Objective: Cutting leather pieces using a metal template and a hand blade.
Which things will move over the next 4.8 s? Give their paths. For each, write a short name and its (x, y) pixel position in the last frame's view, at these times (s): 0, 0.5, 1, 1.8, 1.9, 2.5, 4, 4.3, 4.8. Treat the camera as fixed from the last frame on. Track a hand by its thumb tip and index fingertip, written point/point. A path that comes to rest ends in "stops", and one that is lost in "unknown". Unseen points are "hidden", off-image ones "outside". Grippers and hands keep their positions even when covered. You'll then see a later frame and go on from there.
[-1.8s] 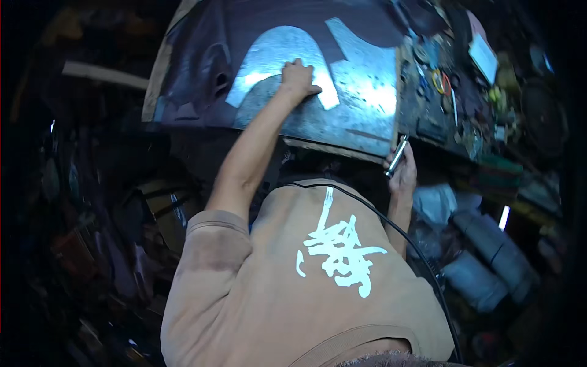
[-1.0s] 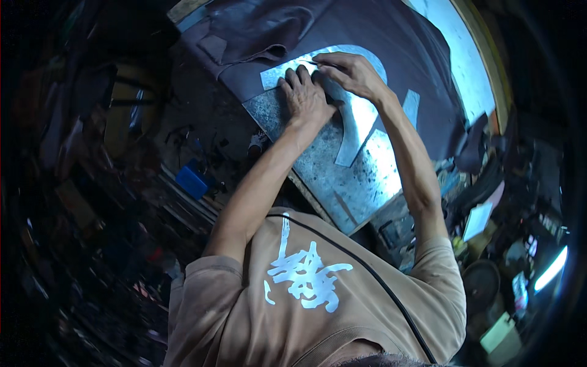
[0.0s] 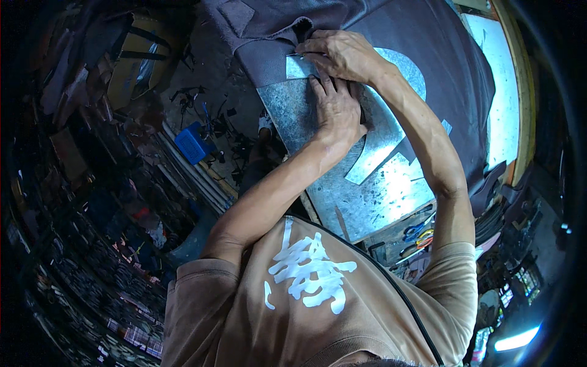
metal hand blade: (307, 53) (311, 55) (341, 52) (404, 54) (404, 55) (418, 69) (409, 127) (378, 166) (343, 195)
left hand: (365, 125)/(345, 73) (366, 125)/(346, 74) (366, 126)/(346, 72) (361, 126)/(340, 71) (361, 126)/(340, 71) (360, 126)/(339, 72) (356, 160)/(385, 125) (355, 158)/(384, 124) (359, 149)/(385, 118)
right hand: (313, 57)/(301, 46) (318, 58)/(308, 46) (351, 53)/(340, 43) (405, 57)/(401, 47) (406, 57)/(403, 47) (421, 73)/(421, 64) (410, 128)/(411, 123) (377, 167)/(379, 162) (342, 196)/(346, 191)

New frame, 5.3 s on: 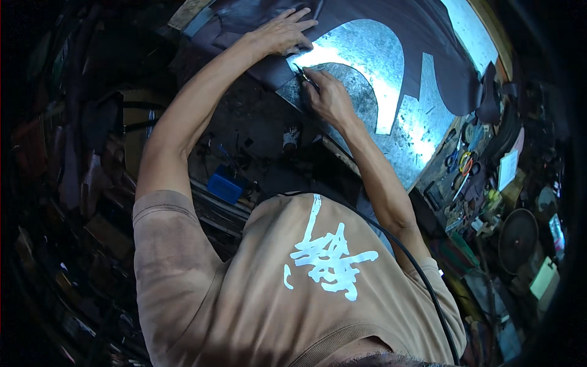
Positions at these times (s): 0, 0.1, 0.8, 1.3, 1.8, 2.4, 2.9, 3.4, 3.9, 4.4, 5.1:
U-shaped metal template: (362, 46) (362, 46) (362, 46) (362, 46) (362, 46) (379, 53) (396, 66) (429, 78) stops
metal hand blade: (307, 79) (301, 73) (295, 70) (335, 117) (397, 136) (394, 146) (426, 155) (443, 152) (439, 162) stops
U-shaped dark leather piece: hidden hidden hidden hidden hidden (366, 85) (368, 106) (343, 109) (410, 171) (510, 106) (492, 97)
left hand: (293, 50)/(311, 46) (294, 51)/(312, 44) (292, 55)/(310, 45) (292, 52)/(310, 44) (366, 116)/(363, 102) (374, 104)/(368, 97) (362, 85)/(362, 86) (317, 141)/(320, 127) (425, 162)/(428, 161) (520, 68)/(526, 71) (362, 69)/(353, 42)
right hand: (308, 83)/(306, 70) (303, 78)/(301, 66) (300, 76)/(297, 66) (335, 119)/(336, 104) (390, 132)/(398, 127) (393, 125)/(390, 123) (432, 140)/(431, 138) (439, 155)/(444, 152) (417, 134)/(388, 128) (511, 130)/(514, 123) (481, 93)/(495, 100)

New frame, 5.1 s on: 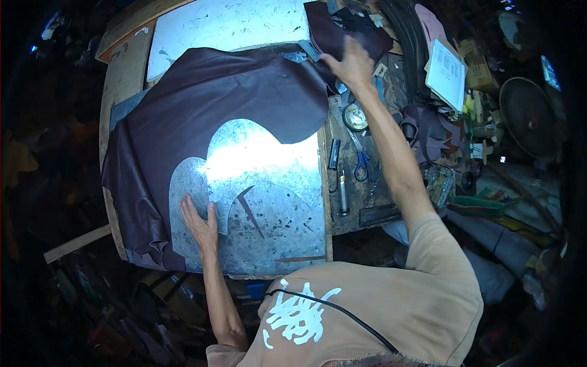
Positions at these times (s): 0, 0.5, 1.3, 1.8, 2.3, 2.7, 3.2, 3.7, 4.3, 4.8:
U-shaped dark leather piece: (347, 39) (351, 27) (170, 242) (175, 226) (205, 259) (216, 267) (185, 242) (118, 288) (132, 303) (118, 244)
stack of dark leather pieces: (347, 39) (349, 28) (171, 241) (172, 230) (203, 261) (214, 269) (185, 243) (116, 293) (132, 303) (118, 244)
left hand: (211, 204)/(188, 195) (227, 200)/(202, 191) (151, 216)/(157, 185) (129, 219)/(129, 190) (180, 253)/(173, 246) (189, 241)/(203, 219) (192, 247)/(190, 222) (91, 276)/(82, 255) (102, 266)/(92, 244) (77, 235)/(84, 211)
right hand: (332, 53)/(353, 35) (369, 36)/(366, 29) (179, 275)/(144, 255) (229, 253)/(231, 206) (250, 265)/(230, 243) (186, 317)/(167, 275) (206, 273)/(199, 256) (137, 304)/(116, 320) (154, 315)/(122, 308) (160, 261)/(156, 240)

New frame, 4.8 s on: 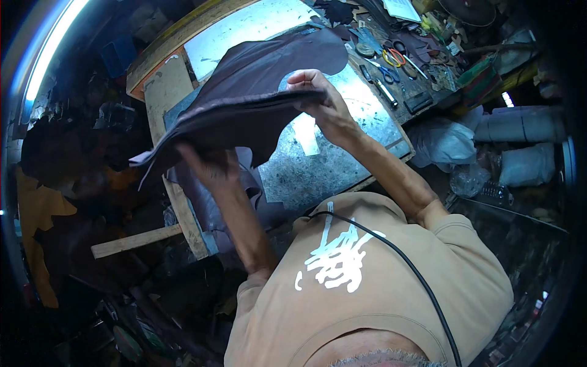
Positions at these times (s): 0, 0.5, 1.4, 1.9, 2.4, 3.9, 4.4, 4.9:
U-shaped metal template: (307, 128) (307, 128) (307, 128) (307, 128) (307, 128) (315, 83) (347, 114) (323, 119)
U-shaped dark leather piece: (238, 119) (249, 100) (249, 116) (278, 130) (302, 115) (334, 12) stops
stack of dark leather pieces: (238, 119) (249, 100) (249, 116) (278, 130) (302, 115) (334, 12) stops
left hand: (169, 150)/(185, 121) (178, 119)/(192, 99) (183, 110)/(185, 93) (241, 106)/(241, 104) (217, 89)/(226, 84) (332, 123)/(306, 113) (336, 135)/(331, 128) (294, 132)/(296, 126)
right hand: (295, 99)/(290, 81) (303, 91)/(295, 77) (293, 124)/(287, 100) (317, 139)/(313, 127) (340, 119)/(327, 106) (351, 97)/(349, 83) (370, 107)/(370, 96) (382, 132)/(380, 133)

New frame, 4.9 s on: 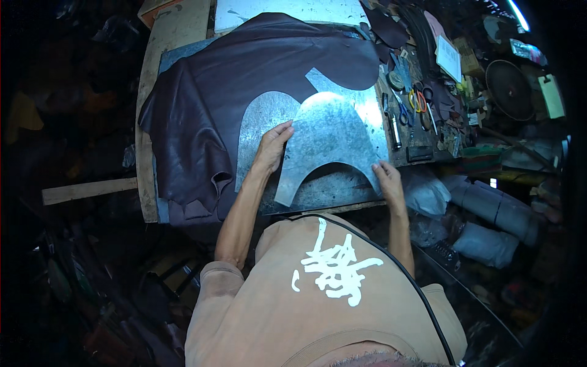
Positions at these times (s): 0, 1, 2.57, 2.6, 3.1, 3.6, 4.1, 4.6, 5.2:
U-shaped metal template: (328, 130) (346, 153) stops
large dark brown leather hide: (225, 78) (215, 128) (201, 113) (200, 108) (240, 55) (244, 66) (256, 58) (250, 55) (246, 63)
left hand: (292, 128)/(296, 122) (125, 168)/(120, 165) (84, 172)/(81, 171) (78, 174)/(75, 171) (131, 64)/(113, 60) (217, 113)/(197, 112) (203, 93)/(200, 98) (184, 102)/(189, 113) (199, 132)/(193, 135)
right hand: (375, 165)/(372, 164) (404, 164)/(408, 158) (277, 25)/(280, 23) (279, 14)/(283, 12) outside (318, 79)/(332, 68) (333, 82)/(333, 83) (332, 92)/(333, 96) (318, 106)/(322, 120)

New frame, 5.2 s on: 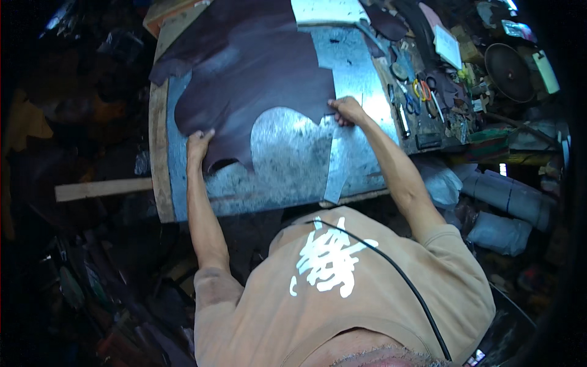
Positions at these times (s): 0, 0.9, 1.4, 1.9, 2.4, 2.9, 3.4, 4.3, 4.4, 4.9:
U-shaped metal template: (356, 145) (356, 145) (356, 145) (356, 145) (356, 145) (356, 145) (356, 145) (366, 150) (365, 150) (396, 142)
large dark brown leather hide: (257, 64) (262, 51) (246, 68) (253, 61) (247, 67) (248, 73) (259, 93) (272, 105) (274, 102) (266, 101)
left hand: (215, 131)/(208, 135) (215, 128)/(207, 137) (219, 127)/(210, 137) (217, 129)/(209, 134) (215, 130)/(195, 125) (215, 148)/(201, 136) (236, 176)/(230, 163) (244, 97)/(226, 86) (275, 113)/(257, 97) (267, 167)/(245, 155)
right hand: (329, 101)/(334, 114) (330, 102)/(335, 114) (332, 100)/(337, 111) (333, 99)/(337, 112) (333, 98)/(338, 112) (333, 98)/(338, 108) (356, 111)/(364, 122) (389, 158)/(406, 147) (393, 159)/(408, 148) (442, 151)/(438, 155)

